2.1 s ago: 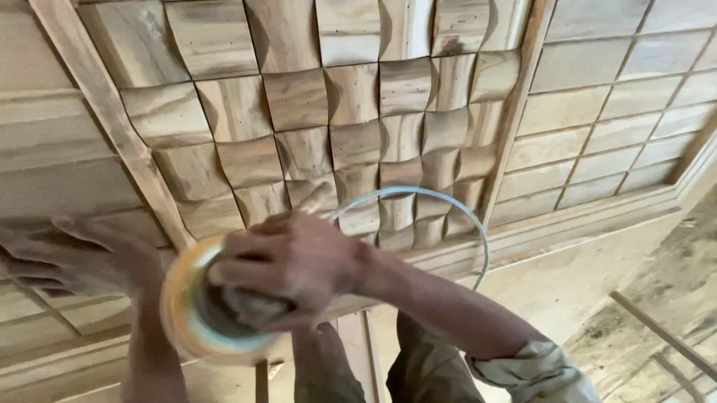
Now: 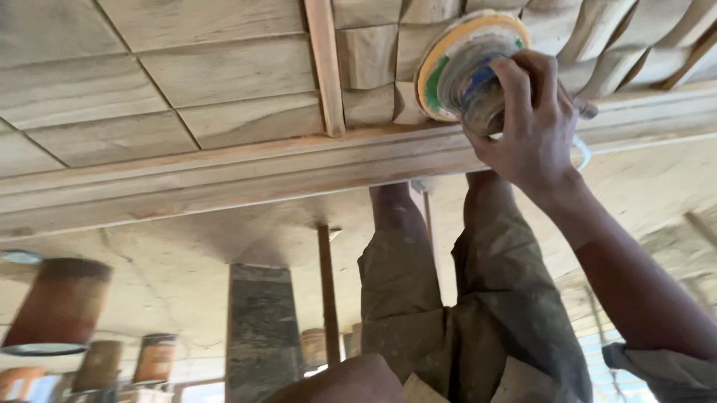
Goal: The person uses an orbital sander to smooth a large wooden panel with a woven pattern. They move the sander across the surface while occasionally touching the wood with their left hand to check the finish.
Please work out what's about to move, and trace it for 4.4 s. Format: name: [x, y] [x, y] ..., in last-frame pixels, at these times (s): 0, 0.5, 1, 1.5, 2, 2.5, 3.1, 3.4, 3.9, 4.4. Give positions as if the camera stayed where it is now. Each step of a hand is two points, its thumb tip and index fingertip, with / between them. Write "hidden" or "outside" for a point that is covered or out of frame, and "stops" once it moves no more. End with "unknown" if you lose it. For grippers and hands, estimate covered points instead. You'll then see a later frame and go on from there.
orbital sander with orange pad and blue cord: [482, 78] [467, 92] outside outside outside outside outside hidden hidden hidden
right hand: [474, 114]/[500, 68] [468, 131]/[472, 75] outside outside unknown

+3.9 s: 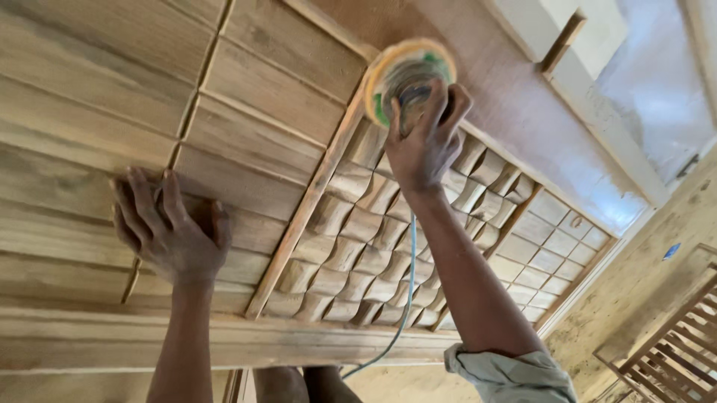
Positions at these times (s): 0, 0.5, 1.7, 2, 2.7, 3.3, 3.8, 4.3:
orbital sander with orange pad and blue cord: [412, 93] [412, 91] [375, 127] [378, 128] [386, 167] [386, 149] [376, 151] [366, 154]
left hand: [215, 198]/[166, 169] [208, 202]/[162, 172] [281, 117]/[230, 67] [293, 106]/[254, 63] [222, 197]/[173, 166] [233, 198]/[190, 170] unknown
right hand: [394, 102]/[439, 79] [389, 100]/[434, 79] [378, 136]/[417, 88] [371, 134]/[405, 95] [373, 177]/[398, 142] [369, 158]/[393, 125] [362, 174]/[381, 129] [357, 183]/[379, 145]

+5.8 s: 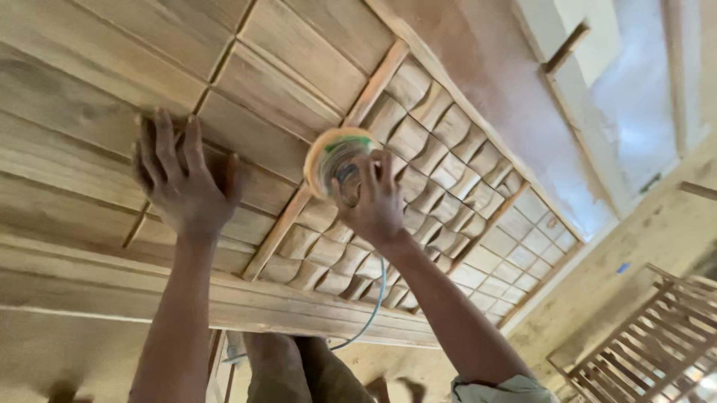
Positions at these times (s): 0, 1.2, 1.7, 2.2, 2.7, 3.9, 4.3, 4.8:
orbital sander with orange pad and blue cord: [346, 170] [393, 161] [379, 144] [375, 146] [360, 207] [364, 182] [311, 225] [336, 192]
left hand: [235, 153]/[192, 117] [231, 150]/[192, 114] [244, 340]/[258, 327] [114, 218]/[46, 221] [121, 226]/[56, 224] [128, 223]/[63, 227] [105, 227]/[26, 239] [102, 237]/[15, 242]
right hand: [336, 178]/[355, 158] [385, 165]/[408, 141] [367, 146]/[396, 129] [363, 154]/[387, 129] [350, 222]/[360, 200] [354, 190]/[383, 169] [297, 229]/[325, 210] [327, 192]/[359, 184]

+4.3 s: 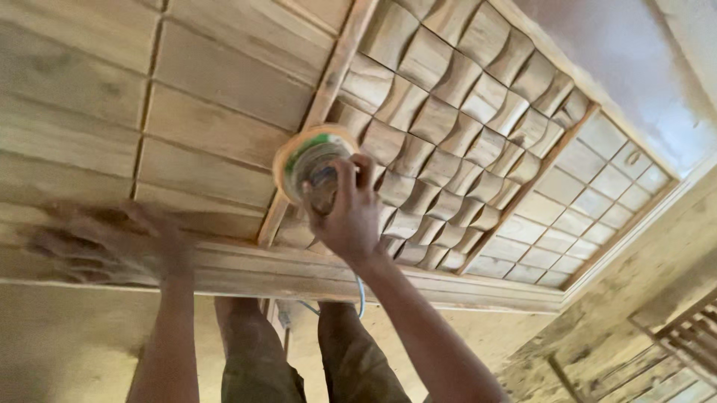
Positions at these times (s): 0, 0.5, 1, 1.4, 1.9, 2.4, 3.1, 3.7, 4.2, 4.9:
orbital sander with orange pad and blue cord: [320, 175] [339, 129] [362, 111] [347, 197] [328, 194] [336, 195] [338, 158] [342, 160] [342, 160] [331, 216]
left hand: [120, 198]/[54, 216] [120, 208]/[45, 219] [135, 208]/[63, 218] [146, 204]/[90, 207] [362, 192]/[358, 191] [357, 197]/[359, 190] [184, 374]/[160, 357] [86, 332]/[97, 323] [37, 278]/[51, 260] [56, 242]/[67, 239]
right hand: [305, 181]/[333, 156] [329, 131]/[365, 116] [349, 121]/[379, 101] [337, 209]/[362, 184] [321, 233]/[341, 203] [326, 226]/[339, 191] [323, 167]/[350, 147] [331, 169]/[356, 150] [331, 171]/[358, 151] [334, 241]/[331, 216]

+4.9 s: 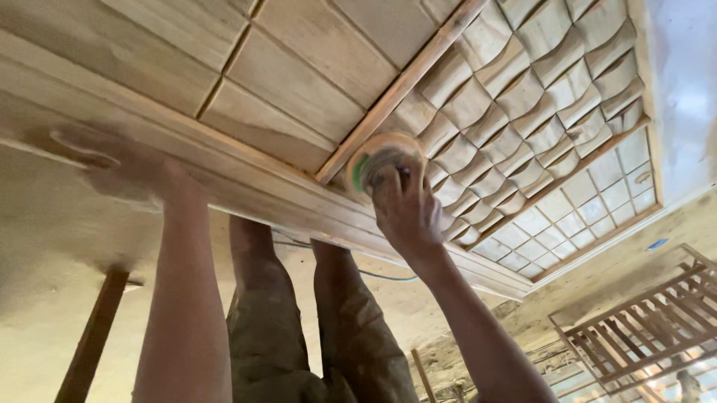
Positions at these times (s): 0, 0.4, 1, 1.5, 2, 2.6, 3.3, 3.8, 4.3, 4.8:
orbital sander with orange pad and blue cord: [387, 170] [393, 162] [386, 172] [406, 152] [379, 176] [366, 163] [384, 147] [407, 127] [396, 206] [356, 205]
left hand: [77, 127]/[83, 127] [123, 137]/[63, 139] [70, 128]/[75, 120] [111, 129]/[54, 126] [87, 169]/[25, 133] [80, 129]/[7, 128] [57, 138]/[54, 142] [57, 133]/[54, 131] [87, 122]/[78, 139] [86, 128]/[75, 138]
right hand: [381, 195]/[389, 170] [377, 189]/[387, 166] [377, 184]/[391, 159] [385, 174]/[412, 144] [356, 193]/[391, 172] [354, 176]/[393, 161] [370, 155]/[408, 145] [392, 138]/[428, 121] [392, 212]/[410, 186] [348, 214]/[369, 190]

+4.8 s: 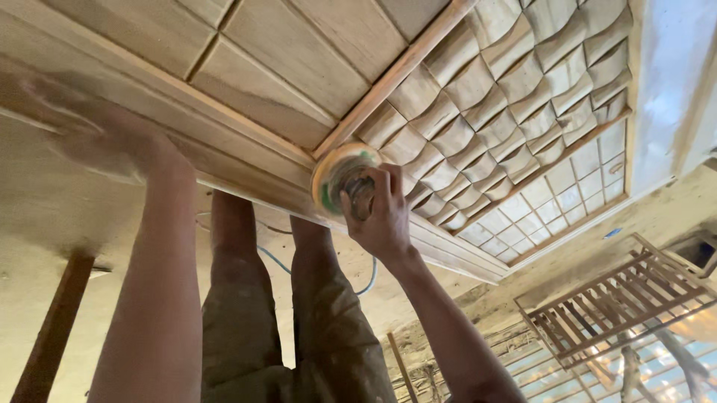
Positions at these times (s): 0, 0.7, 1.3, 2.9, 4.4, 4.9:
orbital sander with orange pad and blue cord: [352, 186] [364, 183] [374, 149] [405, 181] [392, 166] [399, 186]
left hand: [48, 88]/[33, 101] [55, 84]/[31, 93] [91, 91]/[45, 118] [18, 150]/[11, 98] [35, 91]/outside [27, 119]/outside
right hand: [343, 195]/[367, 170] [363, 204]/[367, 180] [372, 171]/[370, 156] [390, 190]/[414, 174] [380, 175]/[413, 171] [389, 186]/[420, 170]

